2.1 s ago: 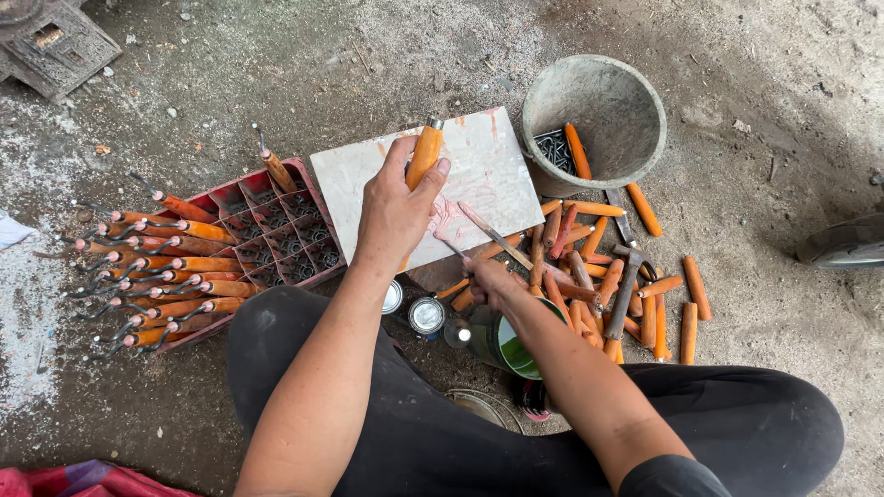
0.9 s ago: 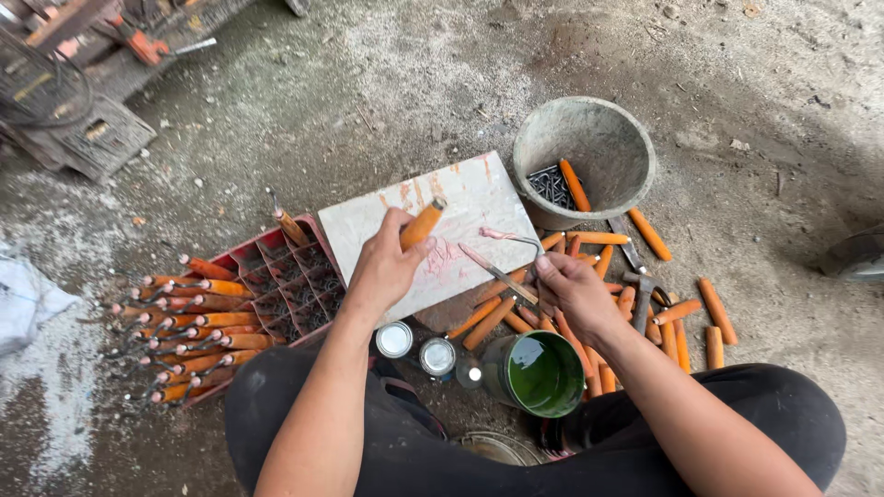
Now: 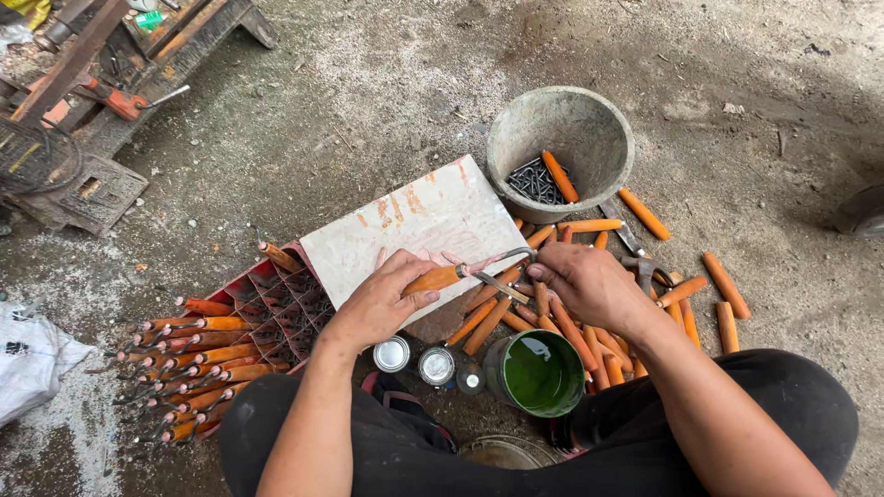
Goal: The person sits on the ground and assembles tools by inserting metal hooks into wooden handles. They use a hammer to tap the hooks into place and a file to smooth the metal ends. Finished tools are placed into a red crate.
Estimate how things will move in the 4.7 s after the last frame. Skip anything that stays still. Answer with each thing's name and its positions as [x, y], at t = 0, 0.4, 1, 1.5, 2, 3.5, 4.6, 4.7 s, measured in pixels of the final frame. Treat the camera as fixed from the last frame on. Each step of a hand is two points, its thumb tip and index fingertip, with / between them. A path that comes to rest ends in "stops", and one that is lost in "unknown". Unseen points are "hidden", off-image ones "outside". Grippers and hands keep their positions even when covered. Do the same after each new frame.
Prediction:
orange wooden handle: [431, 280] [433, 301] [429, 311] [426, 310] [435, 296] [416, 267] stops
bent metal hook: [506, 255] [492, 278] [471, 305] [482, 292] [475, 287] [480, 262] [488, 255] [489, 255]
left hand: [435, 299]/[433, 270] [432, 311]/[445, 297] [431, 315]/[447, 304] [427, 310]/[444, 296] [440, 305]/[450, 286] [428, 280]/[434, 255] stops
right hand: [533, 272]/[544, 273] [516, 293]/[523, 284] [478, 323]/[487, 307] [513, 307]/[525, 297] [488, 312]/[490, 302] [506, 284]/[507, 309] [511, 284]/[509, 306] [514, 282]/[514, 304]

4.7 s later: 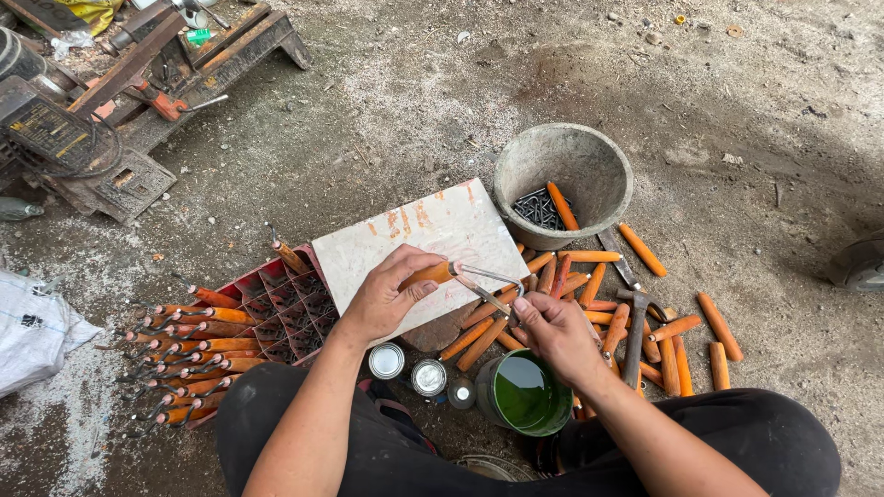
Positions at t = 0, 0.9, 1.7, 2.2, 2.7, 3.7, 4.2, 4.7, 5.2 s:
orange wooden handle: [430, 275] [456, 314] [450, 339] [456, 333] [454, 340] [451, 334] [427, 325] [373, 273] [381, 270]
bent metal hook: [496, 276] [495, 312] [496, 330] [492, 327] [495, 334] [485, 329] [483, 313] [466, 292] [450, 312]
left hand: [438, 289]/[444, 264] [455, 323]/[466, 303] [460, 322]/[470, 332] [466, 333]/[473, 332] [464, 354]/[466, 332] [461, 334]/[464, 339] [442, 341]/[439, 330] [384, 274]/[366, 275] [392, 271]/[373, 275]
right hand: [517, 303]/[516, 325] [496, 332]/[511, 330] [527, 337]/[521, 324] [511, 338]/[514, 336] [517, 339]/[515, 329] [505, 340]/[503, 333] [512, 320]/[520, 312] [473, 300]/[476, 317] [460, 320]/[465, 339]

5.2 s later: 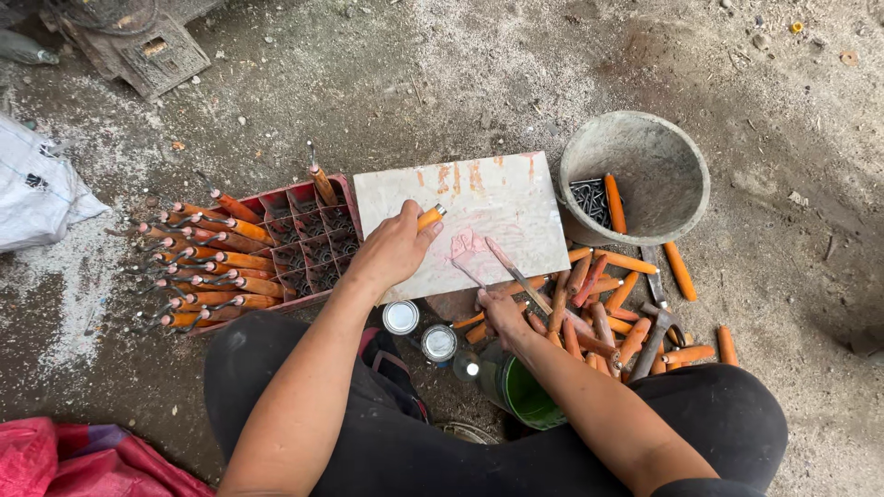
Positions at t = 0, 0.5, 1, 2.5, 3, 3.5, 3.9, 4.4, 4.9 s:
orange wooden handle: [425, 220] [422, 216] [489, 234] [492, 267] [496, 282] [493, 300] [486, 308] [494, 293] [499, 278]
bent metal hook: [471, 276] [490, 236] [525, 238] [544, 270] [535, 284] [541, 297] [549, 311] [555, 300] [543, 288]
left hand: [437, 224]/[414, 222] [439, 226]/[427, 210] [505, 249]/[494, 230] [497, 271]/[505, 263] [503, 283]/[499, 287] [506, 304]/[510, 295] [508, 298]/[503, 316] [506, 289]/[510, 297] [508, 285]/[513, 272]
right hand: [479, 287]/[480, 306] [509, 256]/[509, 279] [544, 262]/[537, 287] [568, 293]/[572, 283] [548, 308]/[554, 301] [552, 312]/[555, 303] [562, 324]/[566, 306] [584, 315]/[575, 295] [546, 312]/[563, 315]

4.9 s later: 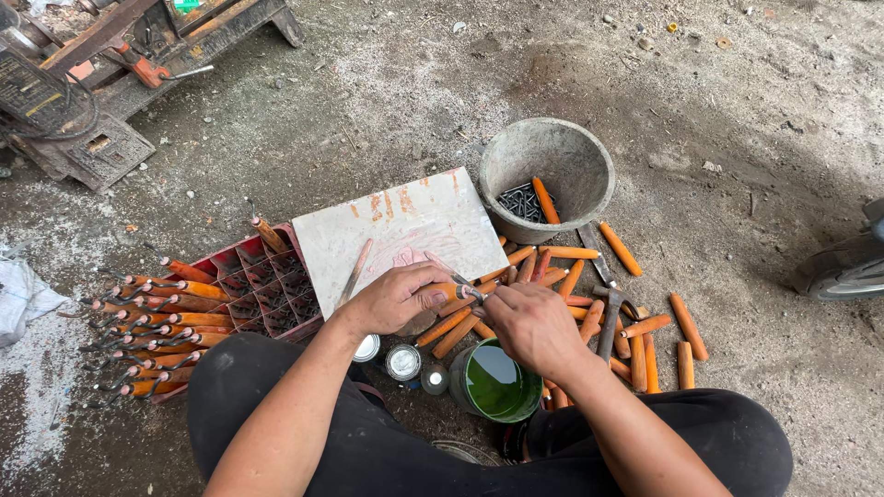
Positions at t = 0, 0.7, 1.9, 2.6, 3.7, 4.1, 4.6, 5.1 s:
orange wooden handle: [438, 293] [435, 280] [419, 260] [418, 257] [437, 286] [444, 297] stops
bent metal hook: [475, 293] [480, 285] [478, 262] [476, 262] [481, 286] [480, 297] stops
left hand: [445, 297]/[452, 286] [447, 301]/[444, 270] [437, 280]/[435, 252] [439, 276]/[434, 248] [440, 299]/[451, 279] [448, 304]/[455, 287] [454, 311]/[457, 287] [453, 314]/[449, 282]
right hand: [482, 314]/[498, 313] [491, 314]/[510, 311] [502, 284]/[501, 309] [501, 285]/[499, 311] [502, 308]/[514, 306] [488, 318]/[502, 315] [480, 319]/[490, 314] [487, 314]/[509, 317]

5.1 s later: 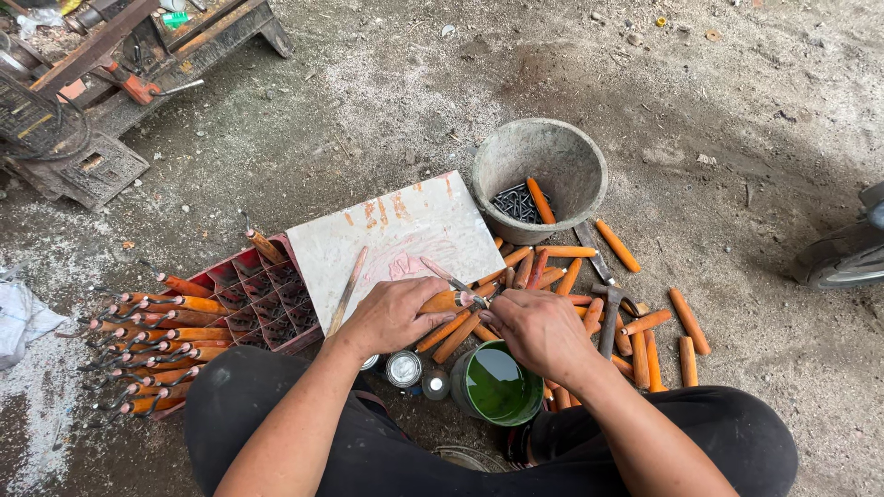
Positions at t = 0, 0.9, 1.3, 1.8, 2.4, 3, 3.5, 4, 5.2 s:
orange wooden handle: [439, 301] [449, 304] [462, 292] [445, 319] [436, 345] [447, 348] [442, 352] [446, 346] [437, 312]
bent metal hook: [479, 301] [480, 304] [451, 227] [414, 246] [414, 252] [424, 261] [412, 262] [421, 262] [413, 239]
left hand: [451, 319]/[446, 287] [454, 313]/[463, 297] [469, 280]/[455, 258] [450, 300]/[430, 261] [452, 314]/[428, 268] [467, 325]/[437, 286] [454, 324]/[428, 278] [463, 321]/[437, 280] [445, 286]/[430, 246]
right hand: [485, 318]/[507, 320] [481, 316]/[498, 307] [470, 299]/[468, 272] [440, 324]/[437, 308] [453, 330]/[425, 335] [467, 324]/[435, 333] [461, 323]/[428, 344] [463, 329]/[432, 349] [416, 332]/[418, 321]

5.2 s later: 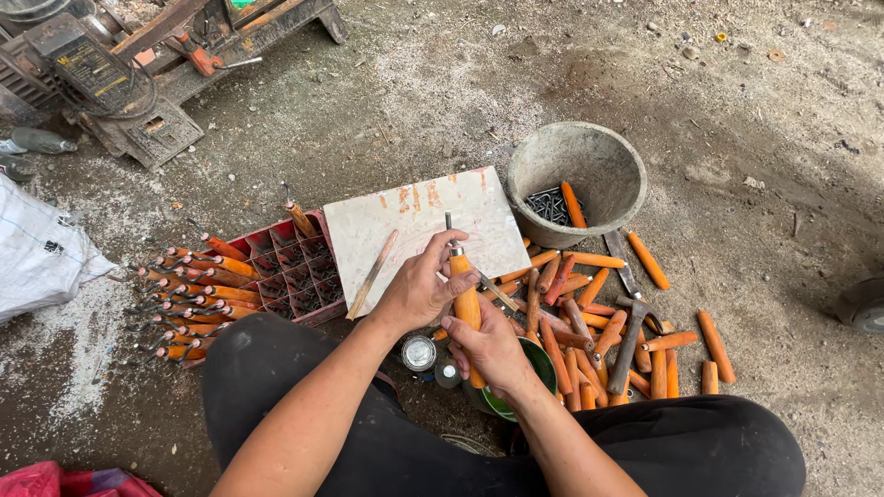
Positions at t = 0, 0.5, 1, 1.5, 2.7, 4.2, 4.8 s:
orange wooden handle: [466, 304] [469, 302] [464, 298] [469, 310] [461, 313] [471, 322] [471, 310]
bent metal hook: [450, 229] [453, 225] [448, 232] [459, 245] [465, 289] [483, 295] [481, 281]
left hand: [478, 278]/[465, 238] [468, 273]/[443, 219] [494, 298]/[463, 233] [499, 309]/[480, 251] [492, 307]/[481, 276] [505, 337]/[499, 288] [501, 321]/[493, 274]
right hand: [443, 320]/[446, 310] [445, 315]/[445, 299] [443, 329]/[443, 320] [443, 346]/[445, 334] [487, 374]/[500, 367] [495, 339]/[498, 318] [488, 341]/[497, 300]

